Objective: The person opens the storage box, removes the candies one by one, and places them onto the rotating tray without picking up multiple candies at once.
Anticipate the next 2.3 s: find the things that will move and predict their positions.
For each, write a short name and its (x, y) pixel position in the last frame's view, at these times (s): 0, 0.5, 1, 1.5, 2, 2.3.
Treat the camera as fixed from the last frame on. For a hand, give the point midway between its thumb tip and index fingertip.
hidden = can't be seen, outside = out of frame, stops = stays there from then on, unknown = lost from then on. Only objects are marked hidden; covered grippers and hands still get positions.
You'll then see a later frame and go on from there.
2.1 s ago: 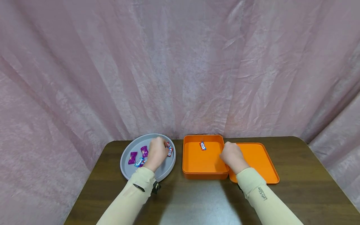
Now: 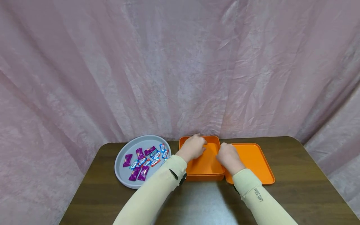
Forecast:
left hand: (205, 147) (200, 158) (194, 154) (193, 155) (192, 146) unknown

